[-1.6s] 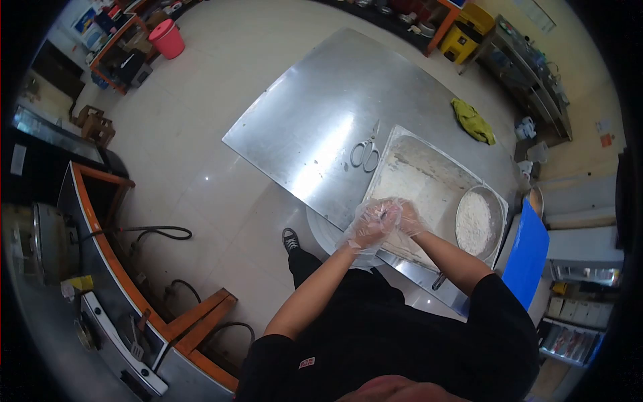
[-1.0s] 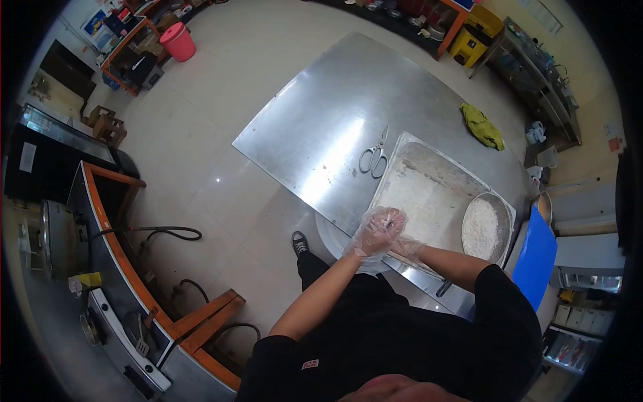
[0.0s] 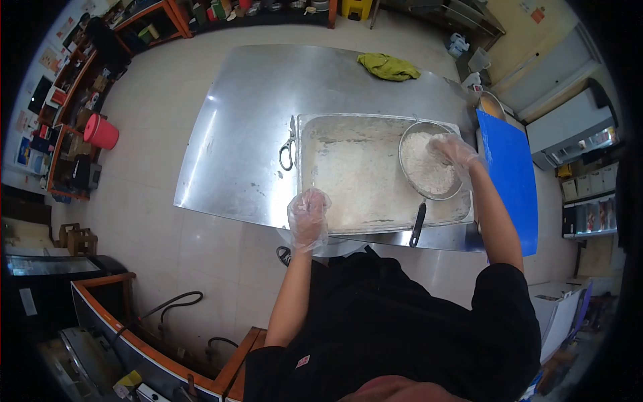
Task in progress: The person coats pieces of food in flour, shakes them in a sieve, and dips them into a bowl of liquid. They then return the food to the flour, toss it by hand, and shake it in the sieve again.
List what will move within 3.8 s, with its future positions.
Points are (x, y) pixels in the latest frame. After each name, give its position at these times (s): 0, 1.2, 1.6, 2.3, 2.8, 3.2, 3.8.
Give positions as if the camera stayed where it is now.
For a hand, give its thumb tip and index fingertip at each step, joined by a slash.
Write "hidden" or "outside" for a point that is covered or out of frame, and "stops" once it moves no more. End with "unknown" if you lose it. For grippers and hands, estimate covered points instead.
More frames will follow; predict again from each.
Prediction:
left hand: (319, 194)/(323, 204) (319, 196)/(322, 202) (326, 199)/(324, 188) (322, 186)/(327, 191) (323, 187)/(326, 184) stops
right hand: (430, 150)/(434, 148) (377, 205)/(381, 203) (329, 170)/(322, 156) (363, 204)/(367, 202) (330, 210)/(323, 197) (339, 213)/(331, 204) (337, 218)/(327, 211)

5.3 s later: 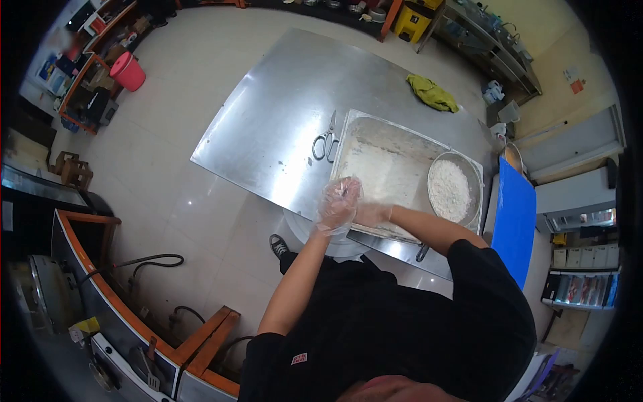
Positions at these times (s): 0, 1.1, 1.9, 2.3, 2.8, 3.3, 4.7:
round metal sieve with black handle: (454, 189) (454, 189) (454, 189) (454, 189) (448, 193) (443, 191) (425, 195)
left hand: (357, 185)/(357, 191) (355, 185)/(356, 190) (368, 189)/(366, 195) (372, 193)/(368, 200) (371, 194)/(366, 200) (370, 189)/(365, 198) (361, 177)/(358, 177)
right hand: (351, 218)/(343, 212) (346, 220)/(339, 212) (428, 175)/(422, 180) (466, 210)/(465, 208) (447, 222)/(445, 220) (442, 222)/(440, 222) (449, 205)/(447, 201)

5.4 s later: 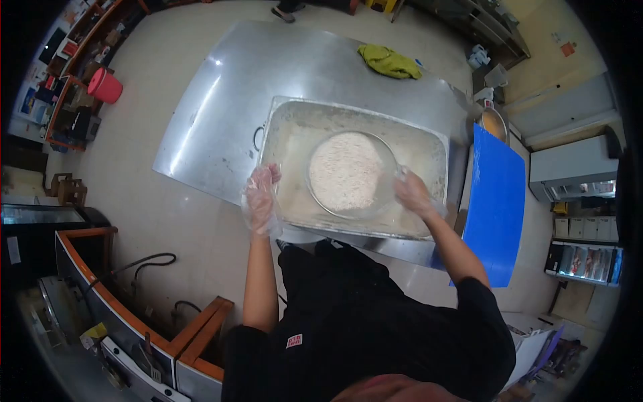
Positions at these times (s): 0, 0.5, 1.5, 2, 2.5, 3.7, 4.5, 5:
round metal sieve with black handle: (353, 175) (359, 173) (405, 172) (406, 170) (399, 170) (396, 168) (420, 179) (434, 181)
left hand: (265, 172)/(273, 170) (268, 173)/(276, 172) (277, 164)/(293, 170) (277, 163)/(292, 170) (278, 164)/(292, 171) (271, 161)/(287, 167) stops
right hand: (397, 179)/(401, 182) (405, 181)/(408, 179) (429, 205)/(428, 205) (420, 204)/(419, 208) (419, 202)/(418, 207) (417, 206)/(420, 210) (442, 207)/(443, 213) (453, 211)/(452, 214)

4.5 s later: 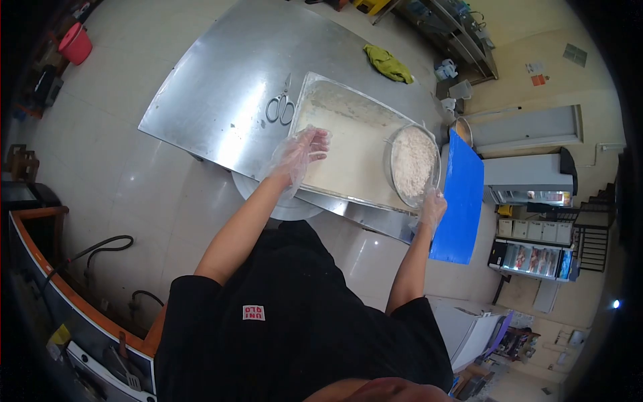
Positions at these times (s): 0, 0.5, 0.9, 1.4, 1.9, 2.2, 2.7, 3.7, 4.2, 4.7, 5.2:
round metal sieve with black handle: (415, 166) (427, 168) (421, 158) (377, 143) (356, 135) (372, 143) (387, 164) (365, 157) (393, 166) (362, 151) (390, 164)
left hand: (314, 130)/(325, 136) (313, 130)/(324, 136) (312, 129)/(323, 134) (287, 128)/(309, 130) (281, 127)/(306, 130) stops
right hand: (432, 190)/(430, 195) (439, 194)/(437, 196) (434, 188)/(435, 193) (400, 170)/(404, 175) (391, 155)/(392, 162) (406, 158)/(406, 163) (411, 162)/(409, 166) (409, 167)/(410, 171) (418, 164)/(420, 169) (404, 161)/(410, 164) (412, 161)/(415, 167)

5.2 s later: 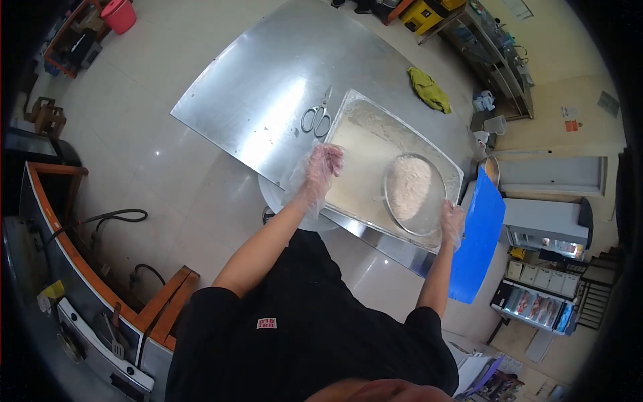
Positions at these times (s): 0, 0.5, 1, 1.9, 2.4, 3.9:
round metal sieve with black handle: (415, 194) (378, 180) (390, 186) (425, 202) (397, 179) (426, 187)
left hand: (314, 144)/(336, 152) (320, 144)/(339, 151) (352, 146)/(353, 149) (310, 142)/(326, 138) (308, 142)/(324, 139) (370, 143)/(372, 140)
right hand: (437, 195)/(439, 202) (421, 188)/(426, 195) (430, 188)/(432, 195) (455, 202)/(455, 205) (442, 194)/(443, 199) (429, 220)/(427, 219)

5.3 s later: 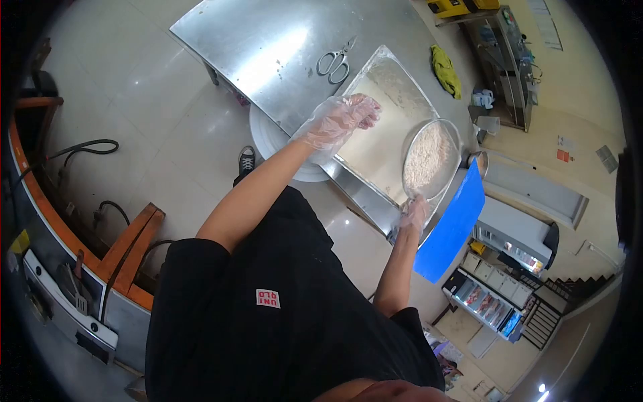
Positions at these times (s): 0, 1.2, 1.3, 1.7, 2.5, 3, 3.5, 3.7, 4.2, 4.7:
round metal sieve with black handle: (432, 160) (436, 173) (431, 168) (419, 158) (416, 169) (423, 170) (395, 145) (433, 177) (398, 149) (415, 149)
left hand: (371, 105)/(377, 111) (374, 111)/(379, 117) (374, 110)/(378, 117) (376, 111)/(379, 118) (373, 107)/(377, 116) (375, 107)/(375, 112) (375, 106)/(376, 113) (375, 102)/(377, 110) (372, 107)/(374, 111) (430, 158)/(427, 125)
right hand: (416, 194)/(414, 195) (420, 201)/(415, 204) (419, 202)/(414, 205) (415, 198)/(412, 200) (437, 195)/(433, 197) (436, 192)/(434, 191) (429, 180)/(427, 177) (450, 189)/(446, 184) (429, 180)/(427, 182) (415, 188)/(408, 186)

